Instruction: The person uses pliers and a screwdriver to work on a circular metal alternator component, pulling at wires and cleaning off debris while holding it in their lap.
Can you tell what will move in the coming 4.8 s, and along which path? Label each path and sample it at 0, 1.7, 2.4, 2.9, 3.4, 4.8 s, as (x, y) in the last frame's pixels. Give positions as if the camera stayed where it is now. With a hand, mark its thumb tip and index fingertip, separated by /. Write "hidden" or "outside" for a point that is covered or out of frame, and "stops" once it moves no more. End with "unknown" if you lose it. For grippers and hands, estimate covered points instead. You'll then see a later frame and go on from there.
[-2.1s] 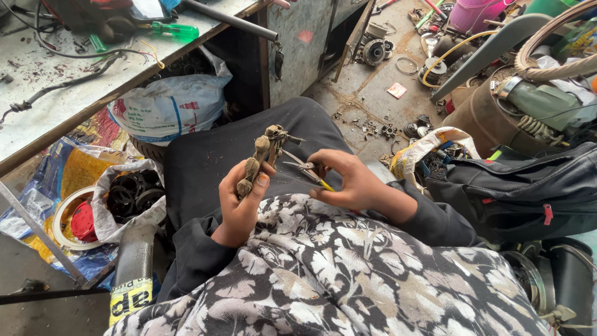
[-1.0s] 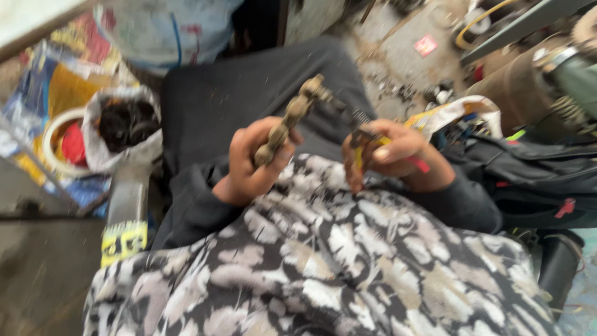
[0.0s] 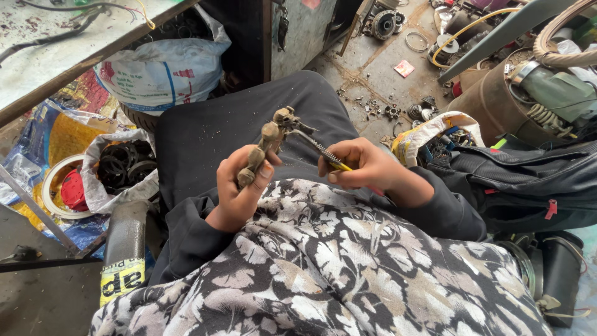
circular metal alternator stator: (269, 145) (238, 130) (191, 135) (226, 141) (245, 140) (239, 138)
pliers with yellow and red handles: (330, 157) hidden (296, 137) (275, 168) (278, 166) (276, 159)
left hand: (270, 165)/(274, 166) (226, 139)/(234, 131) (185, 149)/(192, 142) (229, 145)/(233, 136) (243, 146)/(249, 148) (240, 143)/(246, 144)

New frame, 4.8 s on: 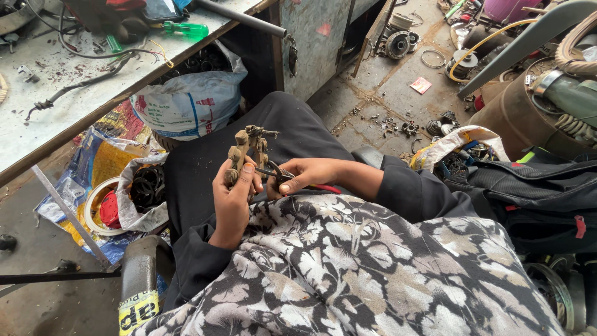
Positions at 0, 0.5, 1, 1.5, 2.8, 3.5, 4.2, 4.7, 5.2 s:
circular metal alternator stator: (247, 159) (229, 155) (227, 157) (226, 158) (226, 156) (221, 153) (222, 154) (231, 157) (228, 152)
pliers with yellow and red handles: (284, 176) (276, 173) (280, 154) (279, 138) (284, 142) (280, 156) (282, 147) (292, 150) (289, 151)
left hand: (248, 164)/(254, 164) (226, 160)/(233, 157) (226, 162)/(230, 159) (224, 163)/(229, 160) (224, 165)/(229, 162) (225, 161)/(230, 160) (226, 172)/(236, 167) (240, 181)/(240, 176) (225, 172)/(236, 166)
right hand: (285, 193)/(273, 195) (296, 197)/(259, 181) (298, 178)/(267, 170) (289, 161)/(271, 158) (296, 170)/(281, 166) (294, 183)/(277, 174) (301, 176)/(288, 178) (314, 170)/(303, 180) (295, 164)/(290, 159)

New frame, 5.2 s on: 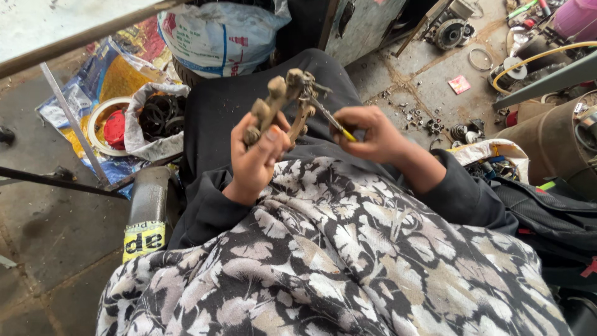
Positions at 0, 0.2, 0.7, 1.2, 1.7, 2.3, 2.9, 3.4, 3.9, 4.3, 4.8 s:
circular metal alternator stator: (283, 107) (284, 114) (282, 118) (283, 115) (288, 124) (282, 117) (282, 124) (286, 128) (284, 125) (290, 124) (291, 125)
pliers with yellow and red handles: (337, 125) (338, 113) (342, 115) (351, 107) (352, 111) (332, 133) (349, 107) (344, 112) (341, 115) (342, 115) (349, 113)
left hand: (275, 128)/(285, 125) (265, 117)/(282, 120) (249, 112)/(273, 117) (257, 116)/(276, 121) (267, 122)/(283, 129) (277, 133)/(286, 133) (271, 140)/(283, 135) (274, 138)/(286, 138) (269, 134)/(284, 135) (272, 132)/(286, 133) (274, 132)/(286, 133)
right hand: (339, 140)/(334, 134) (344, 125)/(340, 109) (343, 131)/(338, 120) (361, 125)/(361, 98) (366, 127)/(364, 97) (339, 155)/(336, 121) (345, 136)/(344, 109) (347, 135)/(350, 99) (347, 137)/(351, 101) (351, 138)/(355, 102) (362, 132)/(367, 96)

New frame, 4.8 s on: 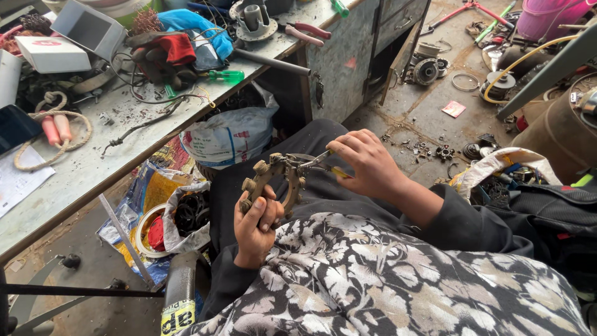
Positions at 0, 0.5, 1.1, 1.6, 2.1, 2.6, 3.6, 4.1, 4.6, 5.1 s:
circular metal alternator stator: (272, 187) (273, 186) (272, 186) (245, 176) (262, 186) (246, 185) (224, 197) (231, 192) (228, 197) (235, 199)
pliers with yellow and red handles: (321, 162) (321, 162) (304, 186) (288, 206) (276, 221) (265, 223) (262, 205) (266, 204) (264, 202) (274, 212)
left hand: (259, 196)/(271, 194) (259, 196)/(272, 194) (258, 192)/(269, 189) (249, 185)/(252, 172) (249, 187)/(257, 181) (233, 188)/(241, 185) (223, 196)/(227, 195) (226, 193)/(233, 190) (226, 194)/(240, 199) (235, 199)/(235, 193)

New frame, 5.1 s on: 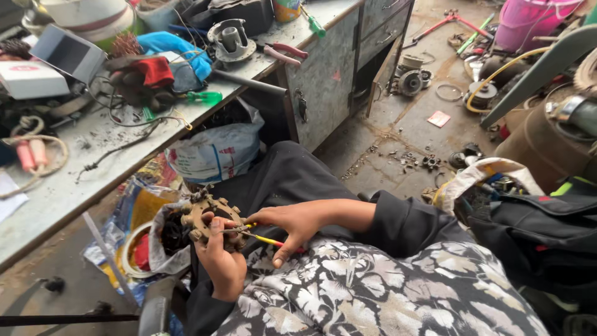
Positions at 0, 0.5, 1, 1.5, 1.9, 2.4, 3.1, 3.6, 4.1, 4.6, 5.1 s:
circular metal alternator stator: (213, 221) (205, 222) (215, 216) (220, 212) (217, 214) (211, 207) (224, 211) (225, 212) (223, 213) (223, 209) (226, 208)
pliers with yellow and red handles: (252, 233) (258, 203) (269, 185) (273, 176) (270, 174) (269, 198) (273, 192) (270, 192) (261, 190) stops
left hand: (213, 222)/(214, 215) (202, 219)/(207, 211) (209, 225)/(218, 219) (218, 234)/(229, 224) (216, 232)/(226, 225) (214, 232)/(223, 224) (240, 230)/(238, 225) (242, 231)/(238, 225) (243, 227)/(238, 230) (245, 220)/(239, 225) (251, 219)/(245, 202)
right hand: (280, 265)/(248, 221) (278, 220)/(258, 198) (286, 198)/(271, 172) (288, 187)/(277, 161) (282, 187)/(272, 159) (283, 220)/(271, 204) (286, 207)/(275, 182) (285, 205)/(275, 180) (276, 206)/(264, 181) (270, 199)/(265, 182) (276, 196)/(266, 179)

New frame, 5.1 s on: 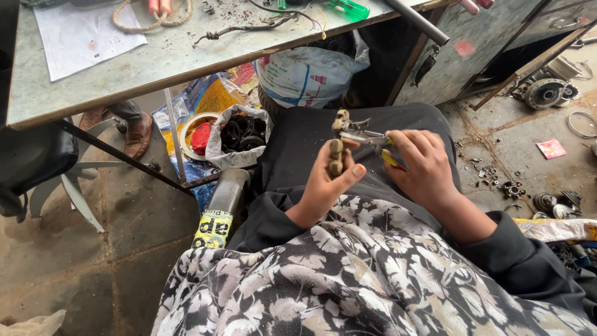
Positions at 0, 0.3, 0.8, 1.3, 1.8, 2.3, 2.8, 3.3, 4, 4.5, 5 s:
circular metal alternator stator: (339, 144) (336, 144) (339, 142) (349, 147) (348, 151) (352, 158) (353, 161) (354, 162) (340, 154) (350, 144) (342, 157)
pliers with yellow and red handles: (378, 143) (376, 146) (378, 162) (389, 163) (407, 180) (415, 165) (416, 157) (409, 158) (386, 164) (383, 166) (396, 145)
left hand: (360, 168)/(358, 147) (357, 161)/(346, 164) (360, 165)/(345, 164) (355, 175)/(346, 173) (350, 177)/(341, 180) (361, 187)/(352, 178) (357, 186)/(351, 184) (356, 187)/(350, 185) (357, 181)/(343, 177) (345, 173)/(351, 162) (335, 166)/(342, 166)
right hand: (386, 156)/(390, 134) (383, 159)/(389, 137) (386, 184)/(376, 192) (395, 187)/(387, 190) (422, 190)/(416, 159) (421, 165)/(426, 141) (423, 166)/(422, 140) (418, 157)/(424, 134) (384, 177)/(387, 161) (387, 189)/(375, 188) (398, 155)/(414, 135)

